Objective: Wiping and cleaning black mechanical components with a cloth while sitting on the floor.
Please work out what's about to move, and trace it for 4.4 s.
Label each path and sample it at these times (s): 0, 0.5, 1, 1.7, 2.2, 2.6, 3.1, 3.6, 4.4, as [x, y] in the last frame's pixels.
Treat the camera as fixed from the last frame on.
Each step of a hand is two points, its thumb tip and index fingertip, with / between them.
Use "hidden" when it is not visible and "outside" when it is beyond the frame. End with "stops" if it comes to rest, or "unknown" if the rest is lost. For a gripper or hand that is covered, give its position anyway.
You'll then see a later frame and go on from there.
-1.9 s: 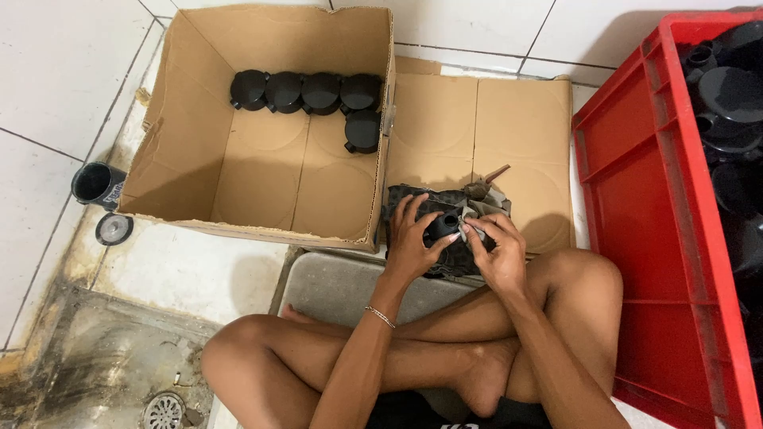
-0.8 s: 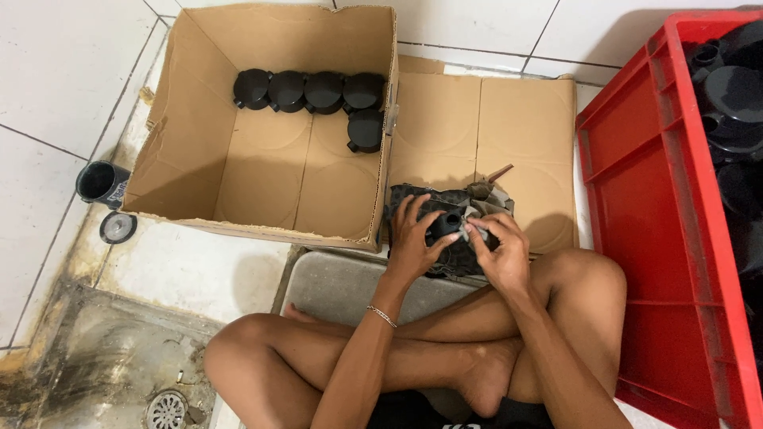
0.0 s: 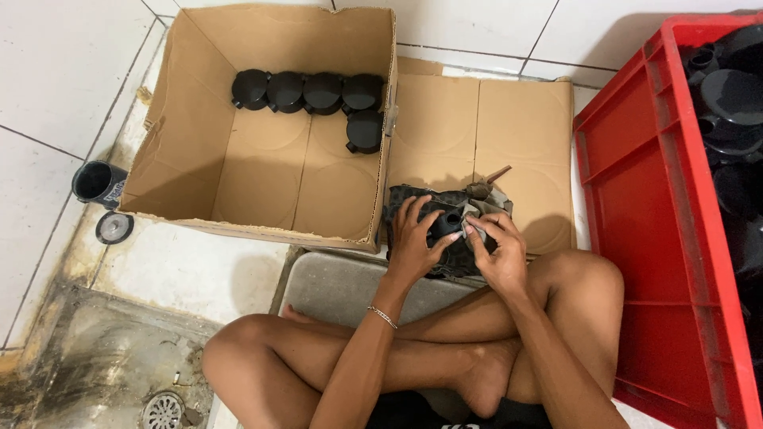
right hand: [469, 225]/[466, 217] [475, 219]/[472, 212] [495, 210]/[498, 203] [469, 222]/[470, 218] [470, 217]/[469, 213] [471, 222]/[469, 218] [470, 221]/[471, 216] [474, 217]/[475, 211] [474, 216]/[474, 208]

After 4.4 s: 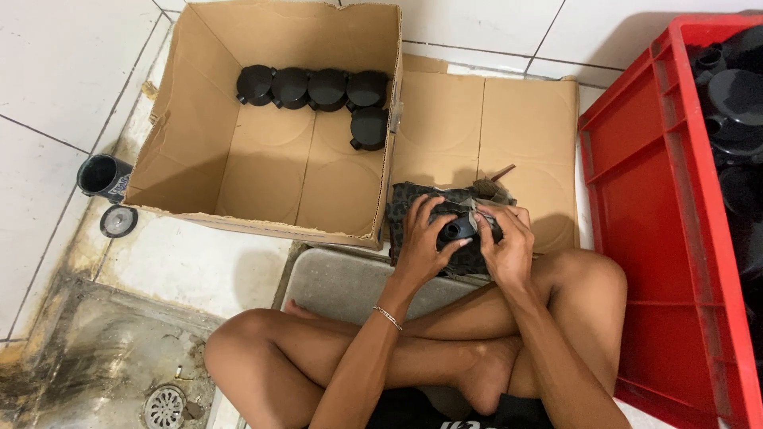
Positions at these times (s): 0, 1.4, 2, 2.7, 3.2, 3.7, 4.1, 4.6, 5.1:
right hand: [478, 214]/[477, 206] [481, 216]/[480, 209] [479, 220]/[480, 215] [480, 218]/[481, 213] [479, 222]/[480, 217] [478, 225]/[478, 222] [504, 210]/[510, 205] [473, 221]/[476, 211] [479, 221]/[475, 213]

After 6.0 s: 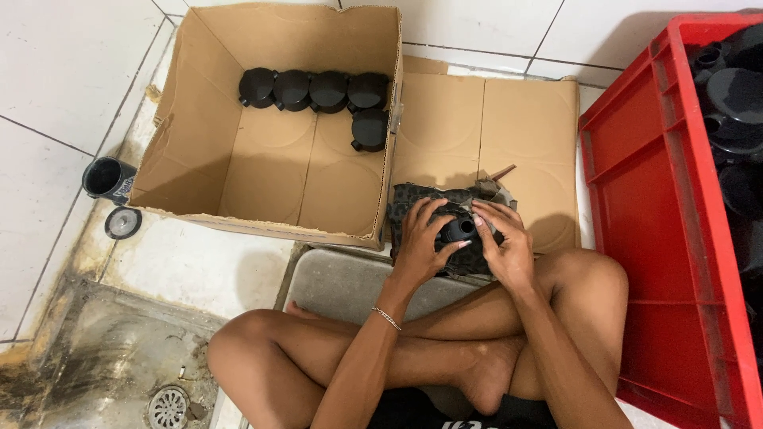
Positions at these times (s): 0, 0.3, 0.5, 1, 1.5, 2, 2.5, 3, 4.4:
grey wiping cloth: [491, 204] [482, 207] [482, 207] [481, 204] [492, 205] [485, 205] [494, 205] [489, 217] [476, 208]
right hand: [477, 217]/[471, 208] [470, 226]/[462, 213] [476, 223]/[467, 209] [471, 222]/[465, 208] [475, 218]/[469, 206] [466, 226]/[461, 206] [479, 216]/[470, 201] [479, 210]/[494, 217] [469, 220]/[464, 210]

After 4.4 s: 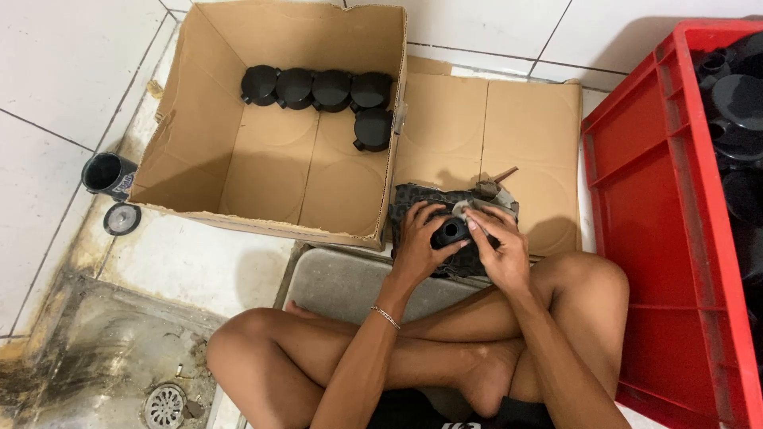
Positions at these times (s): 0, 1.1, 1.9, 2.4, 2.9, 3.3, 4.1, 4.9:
grey wiping cloth: [479, 210] [480, 212] [478, 213] [494, 213] [481, 211] [495, 210] [492, 211] [484, 214]
right hand: [471, 222]/[466, 212] [477, 224]/[457, 222] [470, 226]/[455, 221] [485, 214]/[472, 205] [468, 230]/[455, 222] [486, 216]/[470, 205] [482, 215]/[468, 201] [486, 218]/[463, 210]

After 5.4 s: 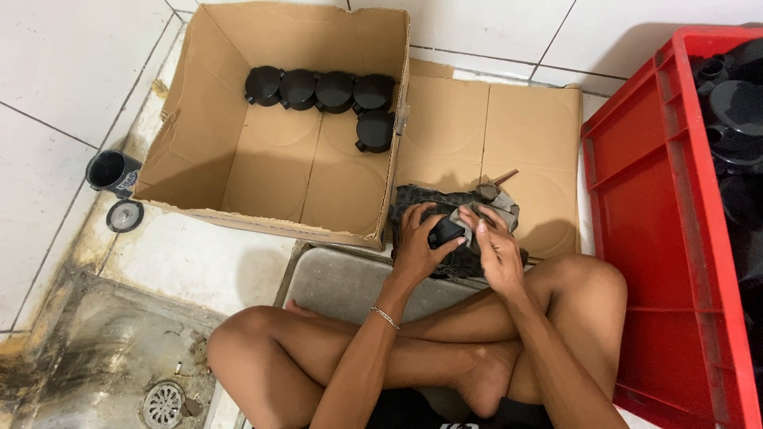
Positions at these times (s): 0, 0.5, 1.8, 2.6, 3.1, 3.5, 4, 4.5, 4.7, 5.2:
round black plastic component: [447, 231] [448, 232] [451, 229] [450, 229] [446, 230] [448, 229] [446, 227] [449, 235] [449, 239] [460, 242]
left hand: [461, 238]/[448, 218] [462, 239]/[449, 219] [462, 239]/[447, 219] [460, 241]/[447, 220] [458, 243]/[442, 224] [459, 240]/[442, 222] [460, 239]/[440, 229] [449, 234]/[432, 221] [453, 247]/[428, 234] [456, 258]/[433, 215]
right hand: [483, 222]/[461, 212] [476, 228]/[458, 216] [486, 219]/[471, 209] [485, 217]/[469, 209] [479, 223]/[460, 208] [479, 220]/[465, 208] [478, 224]/[468, 213] [479, 226]/[478, 211] [480, 226]/[482, 211] [499, 195]/[487, 185]

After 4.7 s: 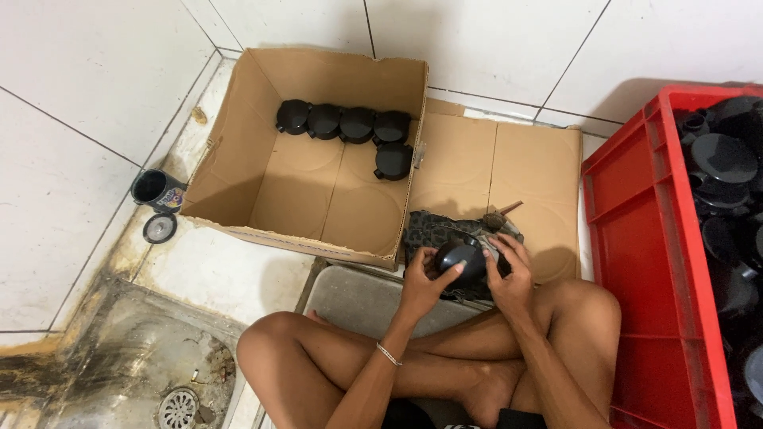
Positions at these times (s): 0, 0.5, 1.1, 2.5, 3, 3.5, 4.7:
round black plastic component: [460, 261] [472, 264] [408, 196] [357, 167] [362, 167] [363, 167] [418, 174]
left hand: [464, 269]/[441, 256] [468, 278]/[448, 239] [396, 196]/[377, 192] [352, 168]/[335, 162] [348, 171]/[342, 161] [350, 168]/[344, 159] [441, 186]/[433, 193]
right hand: [488, 250]/[491, 237] [507, 224]/[496, 215] [414, 207]/[419, 154] [374, 165]/[351, 145] [372, 171]/[359, 153] [376, 174]/[367, 156] [454, 186]/[462, 183]

